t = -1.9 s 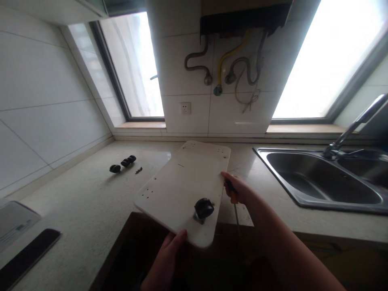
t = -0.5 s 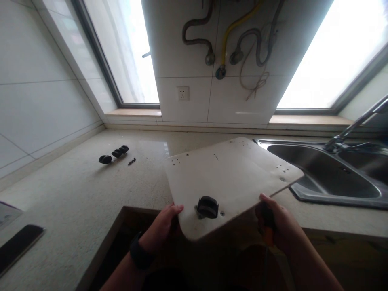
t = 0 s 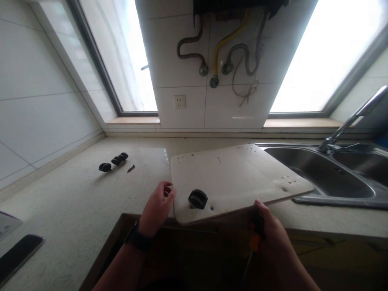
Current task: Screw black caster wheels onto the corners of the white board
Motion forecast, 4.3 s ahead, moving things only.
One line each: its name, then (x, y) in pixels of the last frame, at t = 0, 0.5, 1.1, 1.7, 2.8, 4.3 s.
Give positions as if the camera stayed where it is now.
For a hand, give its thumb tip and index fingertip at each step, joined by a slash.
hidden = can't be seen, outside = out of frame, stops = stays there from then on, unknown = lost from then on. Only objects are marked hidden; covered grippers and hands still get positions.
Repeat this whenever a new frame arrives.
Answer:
orange and black screwdriver: (255, 241) (254, 241) (253, 242) (253, 241) (282, 225) (278, 253)
black caster wheel: (198, 199) (198, 199) (194, 193) (189, 195) (189, 197) (183, 187)
left hand: (177, 190)/(176, 187) (190, 202)/(198, 189) (183, 204)/(188, 182) (188, 205)/(193, 188) (181, 210)/(174, 189) (123, 176)/(123, 172)
right hand: (253, 200)/(253, 211) (254, 201)/(253, 211) (253, 201)/(254, 212) (253, 201)/(253, 212) (287, 195)/(288, 201) (295, 229)/(291, 229)

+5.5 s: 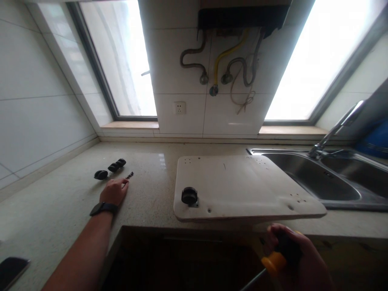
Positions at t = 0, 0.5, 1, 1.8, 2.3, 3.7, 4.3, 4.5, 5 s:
orange and black screwdriver: (273, 264) (263, 255) (260, 253) (255, 252) (253, 261) (221, 161) (204, 153) (202, 155) (201, 157)
small dark screw: (127, 179) (141, 191) (175, 223) (191, 237) (188, 229) (200, 190) (193, 182) (190, 182) (189, 183)
left hand: (129, 184)/(128, 183) (148, 189)/(152, 187) (174, 221)/(173, 216) (187, 236)/(186, 223) (188, 234)/(181, 222) (180, 220)/(178, 196) (174, 207)/(173, 186) stops
right hand: (283, 231)/(276, 229) (281, 229)/(276, 227) (289, 233)/(280, 232) (295, 249)/(284, 249) (300, 270)/(282, 261) (234, 132)/(228, 139) (209, 130)/(206, 136) (208, 131)/(205, 136) (206, 135)/(203, 140)

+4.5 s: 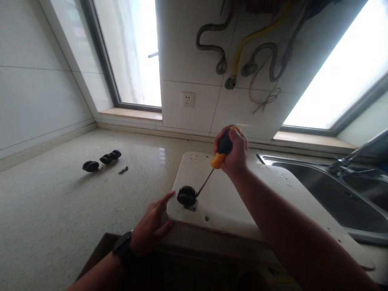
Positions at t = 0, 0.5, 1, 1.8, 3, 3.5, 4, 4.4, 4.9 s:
orange and black screwdriver: (217, 161) (215, 164) (215, 164) (196, 166) (204, 165) (204, 170) (205, 168) (203, 163) (200, 167)
left hand: (171, 221)/(173, 192) (174, 221)/(172, 192) (173, 219)/(172, 191) (174, 218)/(171, 190) (183, 208)/(177, 190) (173, 200)/(177, 193) (174, 217)/(171, 185) (177, 218)/(172, 184) (178, 217)/(173, 183)
right hand: (231, 129)/(223, 136) (227, 135)/(220, 141) (228, 134)/(221, 140) (202, 144)/(188, 134) (196, 153)/(217, 148) (205, 162)/(205, 155) (210, 157)/(198, 141) (198, 148)/(211, 144) (199, 159)/(198, 150)

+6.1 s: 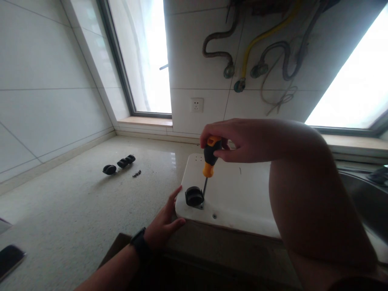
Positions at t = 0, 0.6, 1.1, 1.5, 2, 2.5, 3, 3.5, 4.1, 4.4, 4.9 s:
right hand: (216, 156)/(207, 151) (199, 147)/(221, 147) (207, 156)/(210, 149) (198, 144)/(208, 141) (198, 149)/(214, 143) (216, 159)/(206, 129) (204, 155)/(205, 141) (200, 158)/(204, 141) (208, 157)/(195, 143) (190, 151)/(213, 149) (199, 157)/(205, 148)

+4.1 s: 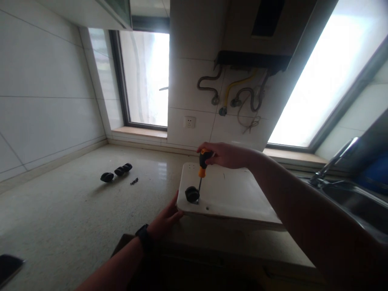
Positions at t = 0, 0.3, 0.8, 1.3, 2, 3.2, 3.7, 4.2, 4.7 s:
right hand: (207, 163)/(198, 153) (196, 158)/(209, 158) (201, 162)/(205, 157) (208, 157)/(198, 146) (207, 157)/(200, 146) (207, 156)/(207, 156) (201, 159)/(204, 153) (204, 161)/(201, 153) (204, 160)/(198, 142)

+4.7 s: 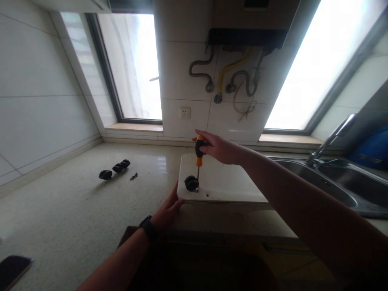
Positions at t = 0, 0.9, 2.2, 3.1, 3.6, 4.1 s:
orange and black screwdriver: (199, 161) (200, 161) (199, 162) (204, 162) stops
left hand: (183, 199)/(179, 180) (183, 199)/(179, 179) (183, 200)/(179, 181) (183, 200)/(182, 185) (184, 200)/(188, 184) (186, 197)/(182, 183)
right hand: (200, 148)/(192, 132) (197, 151)/(197, 143) (192, 148)/(201, 143) (204, 148)/(197, 138) (210, 148)/(205, 143) (211, 151)/(199, 138)

